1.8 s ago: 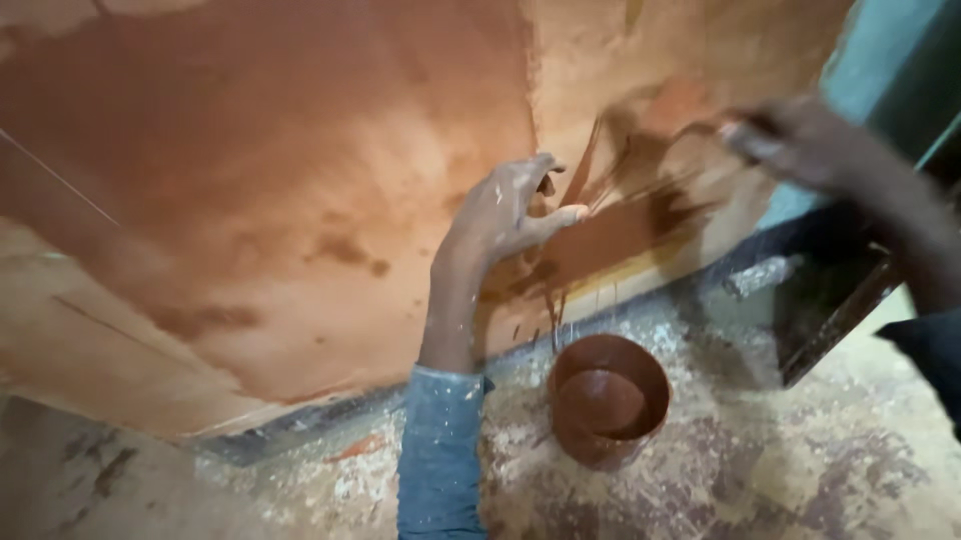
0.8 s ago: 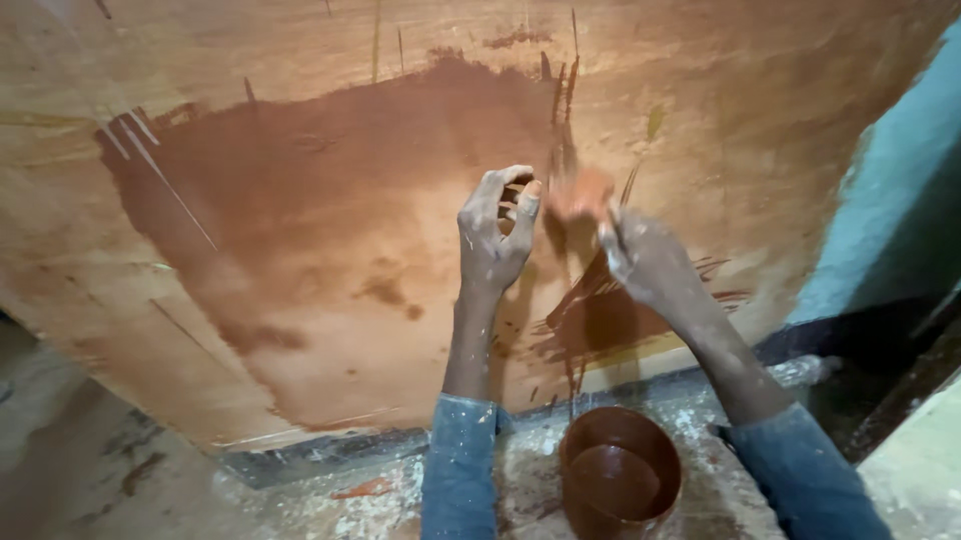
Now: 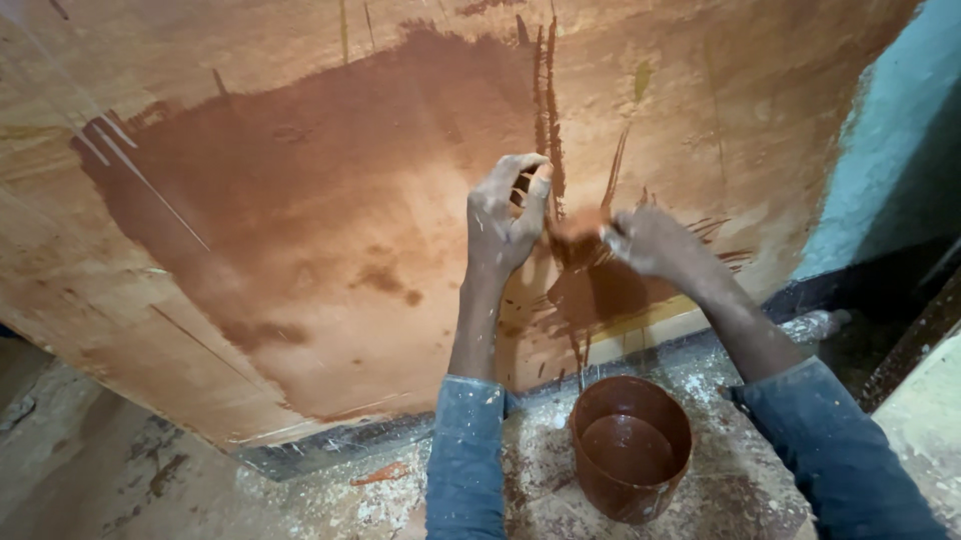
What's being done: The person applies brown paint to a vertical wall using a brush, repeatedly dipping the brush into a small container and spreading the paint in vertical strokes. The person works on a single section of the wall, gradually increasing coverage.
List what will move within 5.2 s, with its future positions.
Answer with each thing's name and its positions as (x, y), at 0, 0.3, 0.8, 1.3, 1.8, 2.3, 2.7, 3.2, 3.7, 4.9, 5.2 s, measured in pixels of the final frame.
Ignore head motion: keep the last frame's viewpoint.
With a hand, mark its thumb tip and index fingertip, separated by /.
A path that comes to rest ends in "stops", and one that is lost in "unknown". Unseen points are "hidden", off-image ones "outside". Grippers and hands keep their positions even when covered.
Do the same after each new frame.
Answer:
paintbrush coated in brown paint: (590, 225) (606, 110) (591, 243) (599, 252) (654, 70) (597, 216) (605, 341) (789, 237) (577, 328) (596, 312) (616, 314)
left hand: (545, 168)/(543, 160) (542, 162)/(539, 157) (531, 161)/(530, 158) (572, 170)/(569, 165) (547, 167)/(543, 159) (563, 173)/(557, 168) (611, 195)/(607, 176) (596, 207)/(612, 188) (617, 228)/(609, 205) (600, 244)/(614, 228) (606, 244)/(613, 232)
right hand: (609, 233)/(620, 252) (615, 142)/(622, 134) (608, 253)/(620, 276) (619, 258)/(626, 278) (658, 105)/(673, 91) (605, 248)/(623, 249) (600, 348)/(581, 334) (773, 248)/(766, 256) (572, 327)/(579, 328) (585, 326)/(591, 323) (619, 318)/(631, 338)

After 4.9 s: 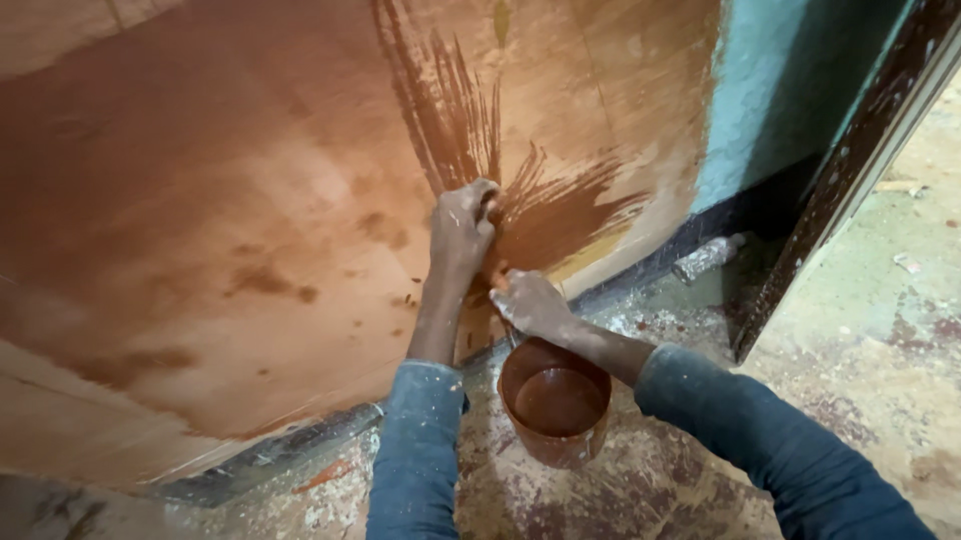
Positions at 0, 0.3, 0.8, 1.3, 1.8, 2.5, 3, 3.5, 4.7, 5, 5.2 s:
paintbrush coated in brown paint: (502, 279) (521, 277) (634, 194) (554, 378) (521, 410) (533, 326) (679, 243) (486, 346) (518, 329) (523, 322) (613, 271)
left hand: (484, 208)/(494, 189) (491, 207)/(496, 193) (491, 207)/(488, 187) (488, 285)/(496, 281) (519, 371)/(512, 368) (508, 299)/(503, 286) (519, 297)/(513, 282) (512, 302)/(505, 288) (511, 306)/(502, 293) (510, 313)/(502, 299) (517, 322)/(510, 305)
right hand: (493, 295)/(499, 291) (524, 280)/(539, 298) (623, 207)/(625, 229) (569, 382)/(567, 369) (539, 427)/(535, 417) (569, 321)/(566, 321) (668, 254)/(669, 274) (496, 356)/(495, 356) (532, 335)/(524, 323) (537, 332)/(536, 331) (616, 286)/(628, 284)

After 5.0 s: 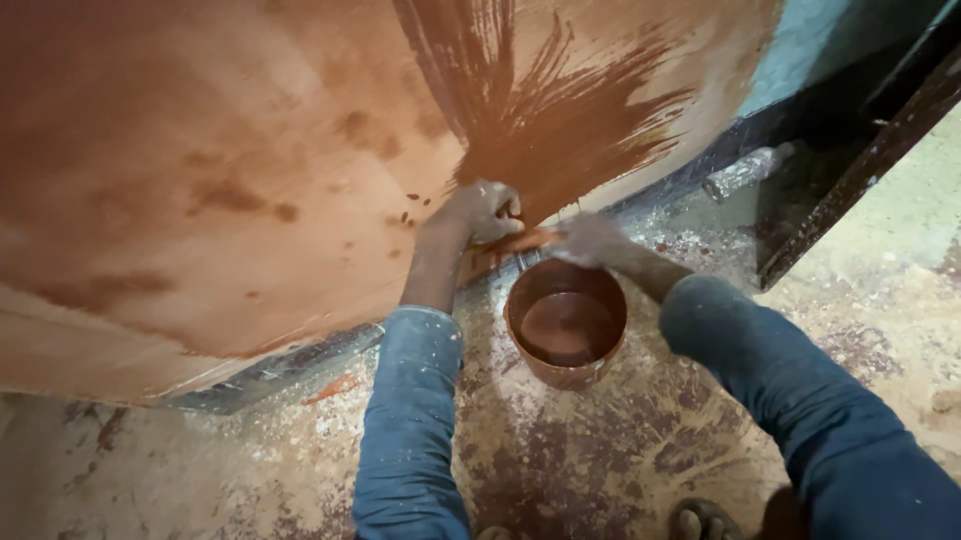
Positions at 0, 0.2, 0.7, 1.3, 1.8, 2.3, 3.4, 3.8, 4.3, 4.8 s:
paintbrush coated in brown paint: (533, 240) (639, 185) (565, 223) (697, 168) (574, 310) (552, 301) (440, 23) (483, 242) (423, 128) (449, 209)
left hand: (517, 230)/(510, 214) (525, 240)/(518, 221) (534, 235)/(527, 215) (521, 250)/(513, 230) (496, 264)/(492, 271) (490, 221)/(481, 213) (283, 2)/outside (253, 5)/outside (297, 25)/(286, 11) (285, 47)/(271, 39)
right hand: (547, 251)/(548, 249) (641, 203)/(655, 200) (571, 235)/(558, 235) (701, 188)/(714, 182) (588, 300)/(585, 294) (562, 304)/(577, 285) (518, 89)/(498, 51) (503, 267)/(495, 262) (447, 151)/(425, 147) unknown

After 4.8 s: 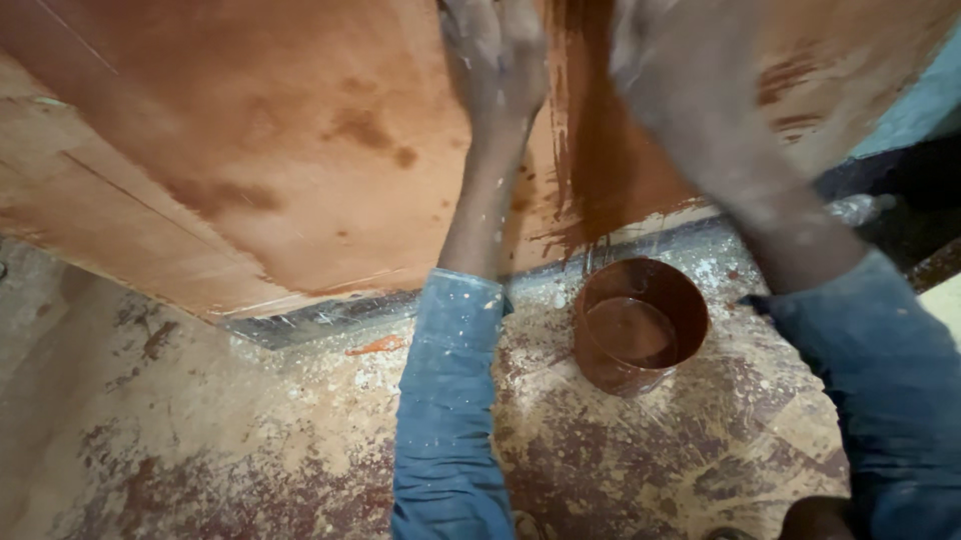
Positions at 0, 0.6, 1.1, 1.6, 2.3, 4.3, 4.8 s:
paintbrush coated in brown paint: (575, 182) (562, 246) (593, 115) (612, 72) (659, 301) hidden (636, 227)
left hand: outside outside outside outside/(536, 24) (618, 256)/(627, 236) outside outside

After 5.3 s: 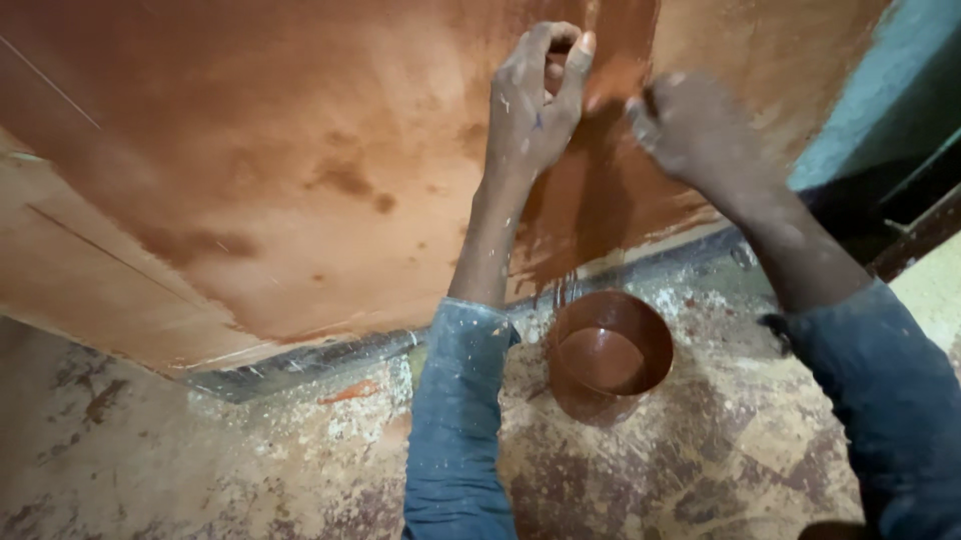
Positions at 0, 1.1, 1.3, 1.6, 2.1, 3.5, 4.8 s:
paintbrush coated in brown paint: (626, 93) (596, 224) (659, 177) (780, 144) (646, 183) (755, 200) (650, 259)
left hand: (586, 45)/(576, 40) (617, 67)/(616, 67) (627, 71)/(626, 78) (643, 77)/(641, 80) (640, 86)/(635, 87) (675, 151)/(659, 145) (728, 166)/(705, 157)
right hand: (630, 105)/(652, 122) (608, 223)/(618, 239) (683, 178)/(670, 196) (790, 166)/(781, 179) (645, 193)/(650, 228) (748, 223)/(764, 225) (668, 272)/(663, 261)

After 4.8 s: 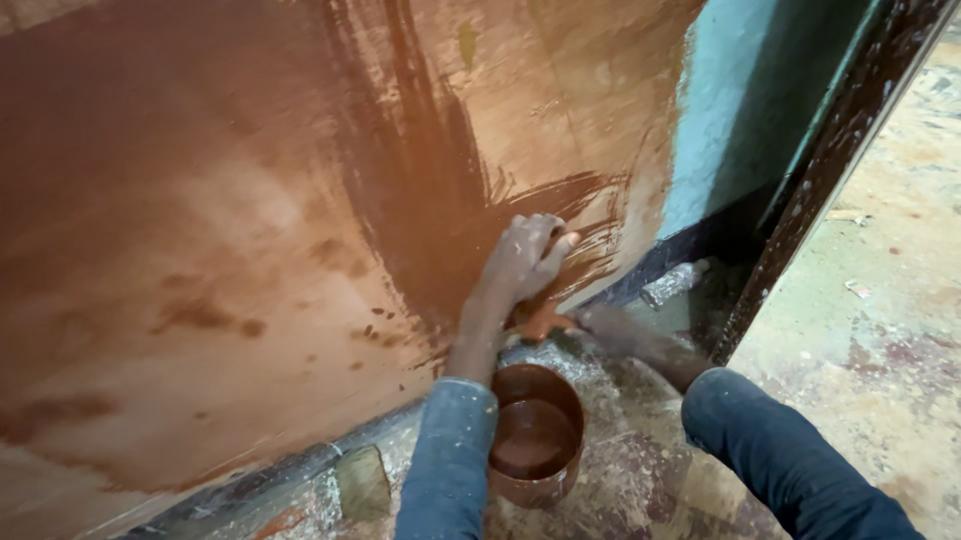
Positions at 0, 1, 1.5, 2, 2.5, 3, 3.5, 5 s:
paintbrush coated in brown paint: (553, 321) (535, 357) (562, 379) (543, 391) (522, 404) (543, 135) (479, 37) (605, 185)
left hand: (571, 237)/(557, 230) (603, 251)/(586, 228) (486, 362)/(487, 371) (517, 378)/(508, 370) (514, 267)/(499, 246) (414, 126)/(395, 98) (398, 144)/(381, 117) (484, 140)/(471, 112)
right hand: (570, 331)/(566, 320) (540, 364)/(530, 343) (580, 357)/(580, 351) (518, 464)/(524, 455) (545, 404)/(532, 389) (578, 146)/(562, 119) (504, 70)/(512, 25) (616, 202)/(621, 202)

